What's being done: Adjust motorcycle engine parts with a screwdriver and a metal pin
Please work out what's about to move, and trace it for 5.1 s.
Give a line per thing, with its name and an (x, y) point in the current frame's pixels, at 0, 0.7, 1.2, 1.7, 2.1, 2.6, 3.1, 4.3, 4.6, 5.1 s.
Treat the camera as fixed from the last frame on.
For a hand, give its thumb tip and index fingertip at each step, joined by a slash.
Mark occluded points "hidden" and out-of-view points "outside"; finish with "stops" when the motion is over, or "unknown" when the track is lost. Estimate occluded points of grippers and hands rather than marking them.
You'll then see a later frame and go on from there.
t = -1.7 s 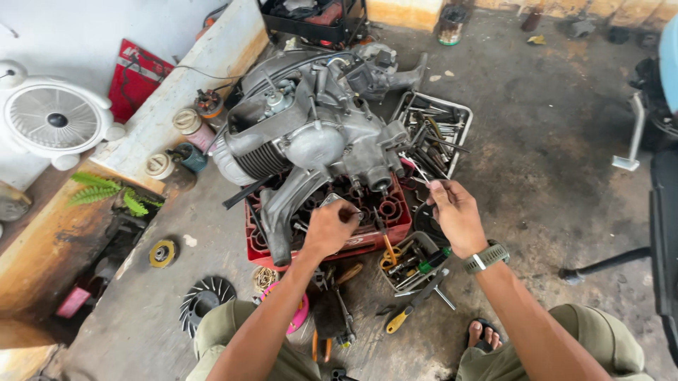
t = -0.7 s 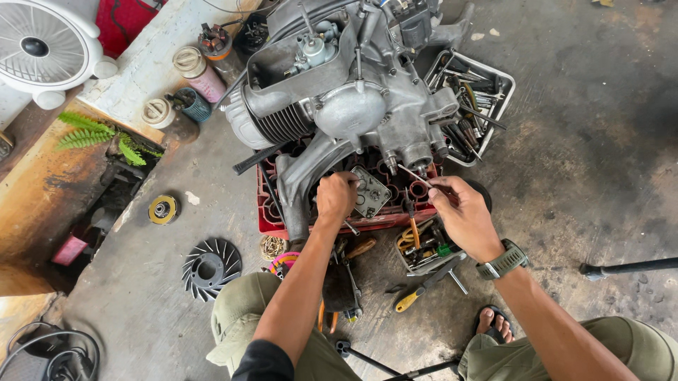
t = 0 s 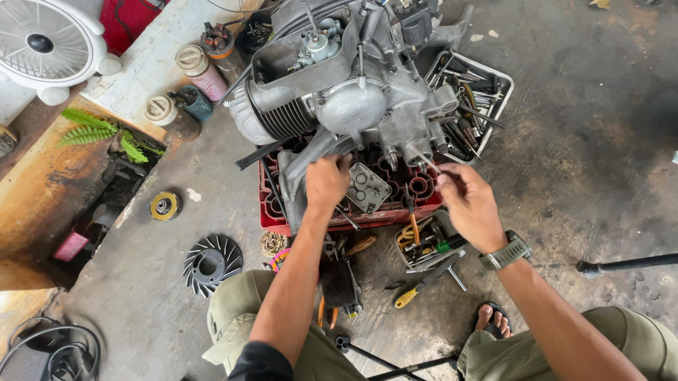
thin screwdriver with red handle: (432, 166) (426, 211) (407, 267) (373, 262) (368, 259) (367, 253) hidden (381, 277) (383, 264) (382, 264)
left hand: (352, 162)/(348, 167) (303, 169)/(306, 163) (330, 176)/(332, 171) (328, 176)/(329, 170) (331, 173)/(333, 167) (325, 166)/(327, 163) (288, 151)/(294, 149) (309, 164)/(310, 159) (317, 168)/(316, 163) (316, 166)/(314, 159)
right hand: (444, 181)/(439, 171) (442, 218)/(446, 212) (410, 273)/(415, 270) (370, 277)/(371, 278) (354, 277)/(362, 271) (355, 268)/(362, 264) (369, 265)/(373, 257) (388, 298)/(387, 289) (385, 288)/(386, 278) (343, 242)/(358, 238)

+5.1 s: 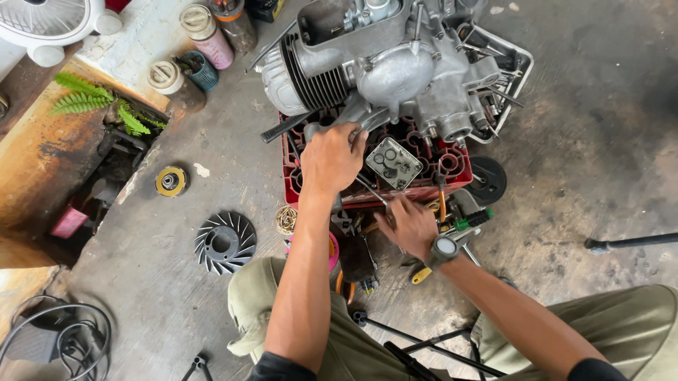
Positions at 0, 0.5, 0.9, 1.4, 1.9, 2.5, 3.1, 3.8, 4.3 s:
Y-shaped metal socket wrench: (367, 186) (367, 186) (343, 193) (366, 170) (394, 155) (400, 138) (397, 140) (385, 148) (395, 139)
left hand: (362, 135)/(357, 129) (346, 124)/(345, 118) (334, 124)/(338, 115) (356, 140)/(355, 128) (381, 145)/(370, 146) (374, 147)/(371, 149) (367, 167)/(367, 161) (358, 134)/(358, 122) (375, 153)/(378, 147)
right hand: (373, 216)/(388, 213) (377, 201)/(373, 195) (379, 203)/(374, 196) (405, 174)/(399, 168) (398, 168)/(429, 127) (393, 130)/(386, 124) (392, 128)/(387, 121) (385, 150)/(381, 139) (386, 134)/(385, 130)

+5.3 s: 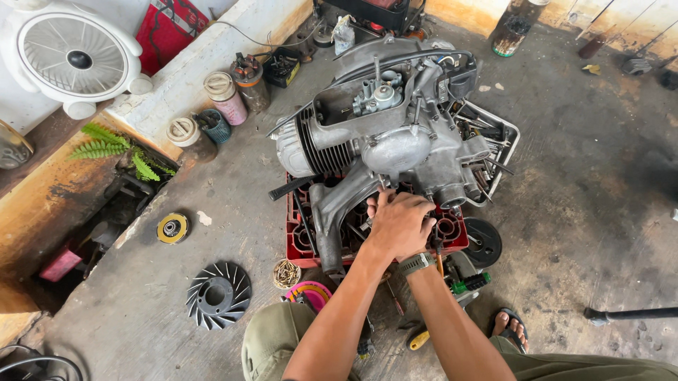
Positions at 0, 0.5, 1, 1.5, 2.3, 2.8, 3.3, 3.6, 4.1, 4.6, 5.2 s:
left hand: (433, 220)/(434, 209) (428, 224)/(421, 218) (419, 218)/(381, 188) (432, 217)/(432, 213) (380, 197)/(374, 218) (385, 189)/(373, 213) (381, 194)/(382, 219) (379, 195)/(381, 221) (379, 196)/(383, 219) (384, 191)/(386, 208) (390, 191)/(386, 194)
right hand: (399, 205)/(390, 223) (433, 227)/(425, 241) (407, 204)/(399, 216) (390, 192)/(381, 199) (399, 205)/(406, 203) (398, 207)/(406, 217) (393, 207)/(399, 220) (395, 206)/(403, 221) (396, 208)/(406, 220) (394, 209)/(400, 216) (389, 215)/(410, 210)

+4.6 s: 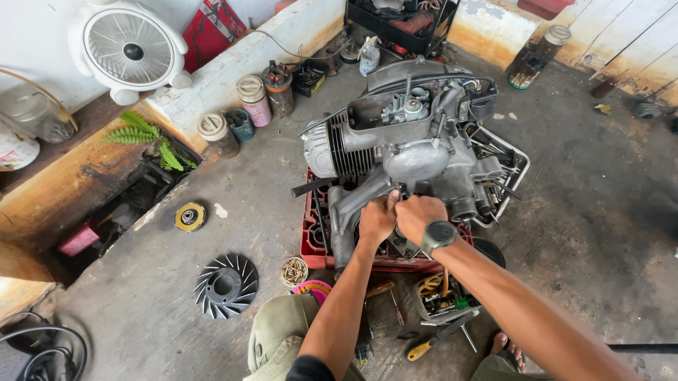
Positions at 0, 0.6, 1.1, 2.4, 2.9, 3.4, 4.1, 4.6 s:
left hand: (400, 193)/(399, 210) (404, 195)/(399, 198) (404, 194)/(402, 198) (403, 194)/(401, 199) (404, 194)/(402, 196) (410, 200)/(403, 198) (406, 198)/(399, 197) (405, 200)/(402, 201)
right hand: (406, 213)/(410, 220) (402, 216)/(421, 213) (398, 212)/(410, 200) (407, 210)/(402, 206) (403, 209)/(400, 206) (395, 209)/(392, 213) (392, 211)/(399, 216) (414, 225)/(396, 231)

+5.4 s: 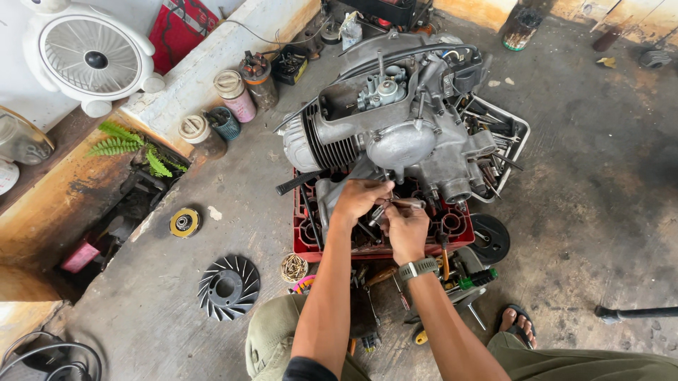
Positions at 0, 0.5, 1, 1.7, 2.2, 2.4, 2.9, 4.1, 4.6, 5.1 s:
Y-shaped metal socket wrench: (392, 202) (392, 204) (395, 206) (394, 204) (392, 203) (395, 203) (393, 205) (421, 213) (450, 226) (455, 221)
right hand: (385, 203)/(389, 204) (391, 199)/(388, 208) (395, 213)/(395, 215) (389, 204)/(392, 204) (391, 202)/(385, 210) (388, 204)/(391, 206) (400, 204)/(384, 217) (417, 223)/(423, 216) (444, 231)/(445, 227) (449, 227)/(453, 223)

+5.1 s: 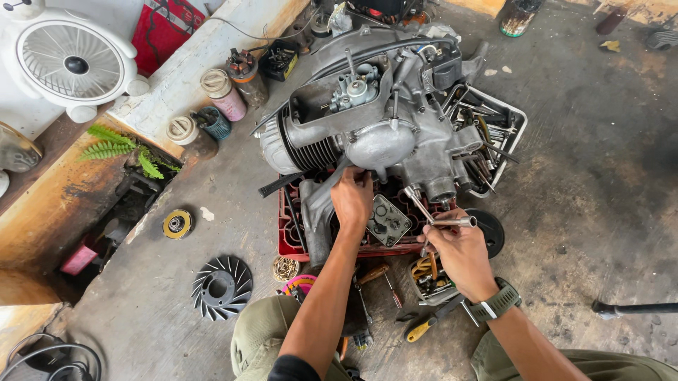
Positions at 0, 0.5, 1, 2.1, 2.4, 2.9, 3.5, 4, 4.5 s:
Y-shaped metal socket wrench: (433, 222) (430, 223) (433, 221) (434, 218) (434, 218) (433, 217) (437, 215) (437, 214) (415, 192)
left hand: (367, 177)/(362, 174) (363, 173)/(366, 175) (366, 176)/(360, 173) (368, 175)/(362, 174) (368, 174)/(363, 173) (369, 174)/(362, 173) (372, 212)/(368, 208) (375, 216)/(373, 214) (388, 187)/(396, 201)
right hand: (426, 229)/(432, 224) (423, 229)/(428, 224) (426, 227)/(431, 224) (425, 224)/(431, 220) (427, 223)/(432, 219) (426, 223)/(431, 219) (429, 220)/(435, 215) (432, 217)/(435, 211) (411, 192)/(412, 182)

